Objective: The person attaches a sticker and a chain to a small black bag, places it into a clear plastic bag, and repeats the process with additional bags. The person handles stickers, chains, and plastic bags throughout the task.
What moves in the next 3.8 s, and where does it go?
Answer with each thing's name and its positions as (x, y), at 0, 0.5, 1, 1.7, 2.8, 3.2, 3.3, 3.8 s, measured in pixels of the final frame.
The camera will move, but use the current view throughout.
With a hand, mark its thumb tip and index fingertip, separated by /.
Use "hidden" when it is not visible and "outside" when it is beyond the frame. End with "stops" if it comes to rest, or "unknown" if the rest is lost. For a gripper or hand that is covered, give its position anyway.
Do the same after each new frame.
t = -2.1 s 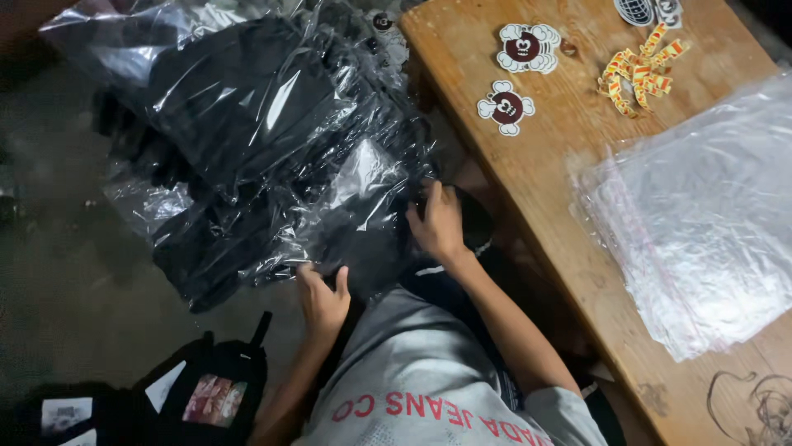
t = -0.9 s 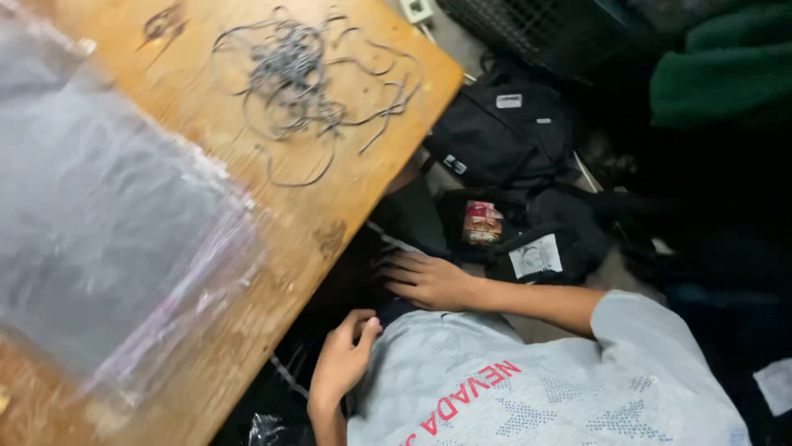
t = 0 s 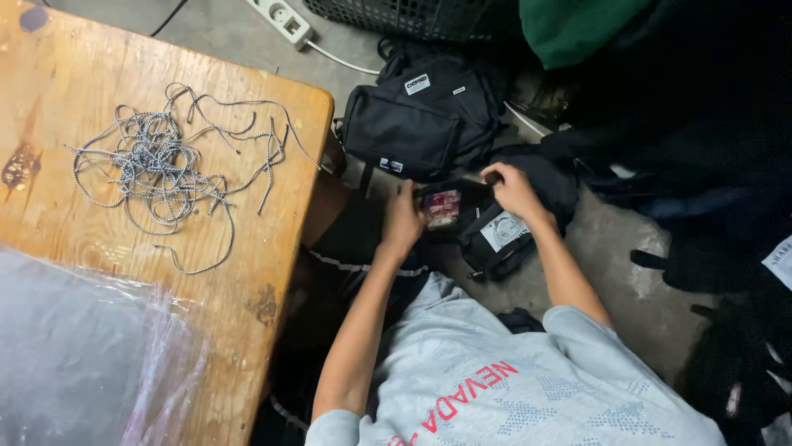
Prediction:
small black pouch with anime print: (445, 207) (379, 233) (69, 433) outside (49, 436) (62, 420) stops
left hand: (418, 211)/(411, 183) (287, 246)/(268, 245) outside outside outside outside outside outside
right hand: (497, 184)/(482, 176) (422, 171)/(429, 154) (159, 346)/(175, 327) outside (47, 176)/(51, 164) (116, 243)/(125, 234) (122, 249)/(134, 236) outside/(2, 214)

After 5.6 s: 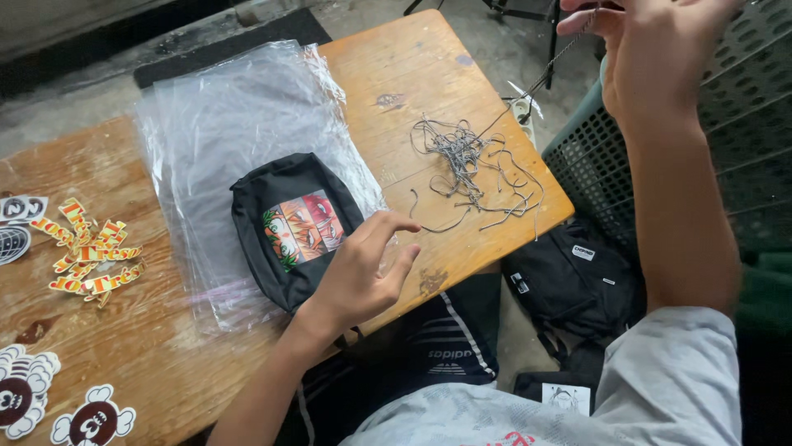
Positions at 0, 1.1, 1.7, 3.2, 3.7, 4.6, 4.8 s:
skull and crossbones sticker tag: (93, 422) (93, 422) (93, 422) (267, 183) (280, 212) (297, 211) (300, 210)
black and white tag cord: (544, 74) (534, 88) hidden hidden hidden hidden (305, 195)
left hand: (416, 248)/(418, 232) (430, 237)/(431, 223) (360, 378)/(366, 360) (236, 198)/(246, 198) (272, 208)/(274, 199) (283, 214)/(288, 195) (288, 217)/(292, 197)
right hand: outside (570, 100)/(561, 104) (228, 256)/(241, 239) (277, 161)/(272, 160) (302, 188)/(296, 186) (306, 207)/(290, 206) (313, 189)/(307, 190)

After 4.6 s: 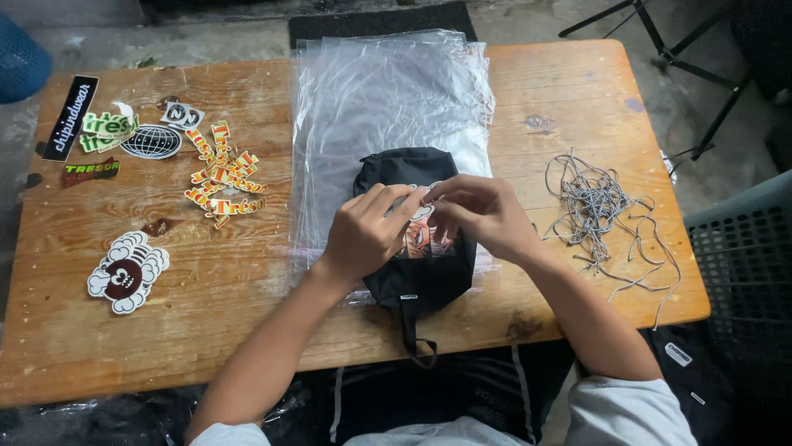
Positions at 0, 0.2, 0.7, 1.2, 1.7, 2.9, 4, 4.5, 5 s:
small black pouch with anime print: (415, 232) (415, 232) (415, 232) (415, 232) (415, 232) (416, 229) (415, 158) stops
skull and crossbones sticker tag: (418, 206) (422, 206) (414, 200) (413, 204) (409, 217) (450, 212) (456, 218) (443, 221) (438, 213)
black and white tag cord: hidden (437, 194) (428, 190) (438, 195) (433, 192) hidden (423, 218) (419, 218) (414, 218)
left hand: (415, 207)/(426, 190) (421, 212)/(430, 193) (411, 203)/(420, 191) (412, 202)/(417, 206) (424, 207)/(430, 205) (382, 191)/(360, 191) (406, 218)/(408, 217) (394, 211)/(391, 225) (407, 228)/(411, 232)
right hand: (436, 207)/(422, 201) (448, 191)/(441, 190) (442, 199)/(427, 177) (442, 195)/(438, 193) (438, 201)/(433, 194) (469, 198)/(461, 189) (447, 243)/(437, 231) (435, 238)/(422, 204) (429, 231)/(432, 210)

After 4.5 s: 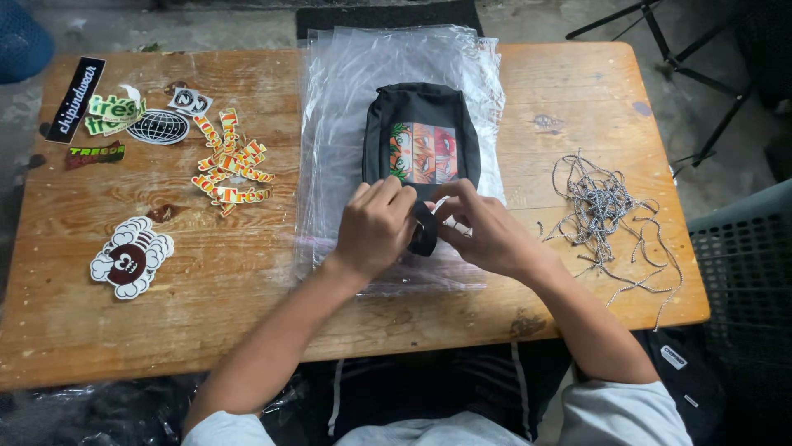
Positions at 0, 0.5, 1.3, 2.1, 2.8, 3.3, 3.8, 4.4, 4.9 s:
black and white tag cord: (428, 211) (424, 211) (439, 205) (441, 204) (436, 197) (440, 199) (436, 202) (435, 214) (435, 213)
left hand: (404, 203)/(402, 217) (417, 220)/(421, 225) (416, 211)/(413, 218) (428, 205)/(428, 215) (437, 205)/(430, 190) (436, 204)/(441, 198) (433, 200)/(429, 193) (435, 208)/(431, 199) (432, 209)/(445, 205)
right hand: (444, 232)/(433, 197) (438, 225)/(442, 204) (469, 220)/(463, 223) (448, 209)/(441, 189) (440, 199)/(436, 187) (441, 193)/(440, 184) (439, 198)/(433, 191) (441, 210)/(431, 206) (445, 204)/(438, 208)

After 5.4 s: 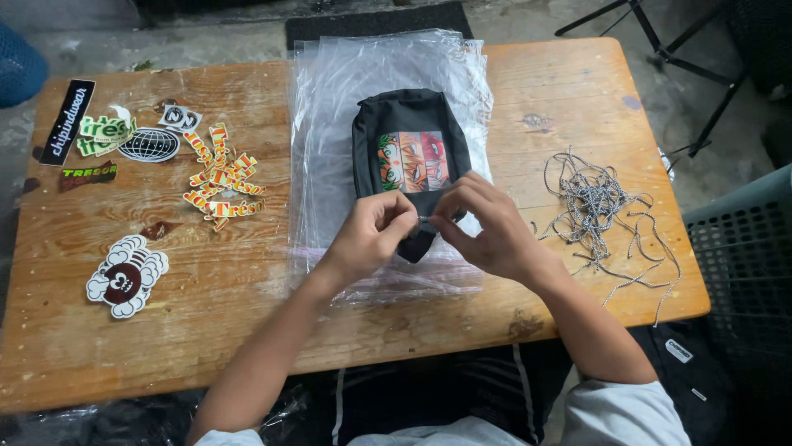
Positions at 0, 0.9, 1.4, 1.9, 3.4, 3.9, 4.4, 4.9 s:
right hand: (432, 215)/(433, 213) (429, 205)/(426, 216) (430, 216)/(425, 218) (428, 213)/(424, 213) (432, 216)/(431, 207) (441, 222)/(434, 215) (435, 216)/(436, 218) (425, 242)/(429, 214)

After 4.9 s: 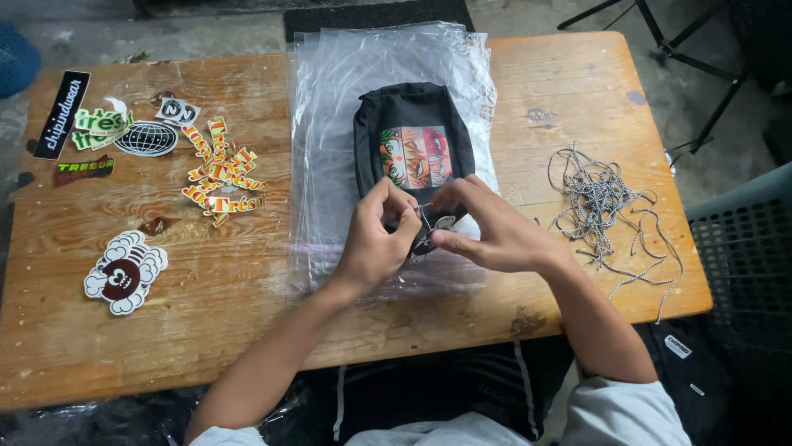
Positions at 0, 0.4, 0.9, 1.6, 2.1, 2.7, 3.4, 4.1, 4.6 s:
small black pouch with anime print: (413, 154) (410, 159) (406, 161) (403, 162) (419, 149) (462, 228) (495, 266) (478, 304) (436, 219)
skull and crossbones sticker tag: (433, 235) (458, 232) (446, 234) (411, 187) (423, 183) (479, 277) (521, 293) (519, 326) (447, 239)
black and white tag cord: (423, 218) (412, 231) (410, 230) (416, 220) (420, 213) (468, 316) (531, 330) (548, 376) (448, 272)
left hand: (412, 211)/(410, 215) (400, 239)/(397, 244) (405, 250)/(398, 252) (417, 248)/(410, 260) (390, 167)/(346, 161) (454, 259)/(430, 266) (372, 233)/(368, 229) (394, 206)/(389, 211) (413, 217)/(408, 217)
right hand: (431, 238)/(435, 210) (444, 221)/(438, 210) (434, 231)/(422, 224) (399, 169)/(404, 135) (472, 170)/(481, 153) (495, 308)/(505, 263) (548, 295)/(541, 303) (564, 332)/(536, 330) (475, 268)/(461, 253)

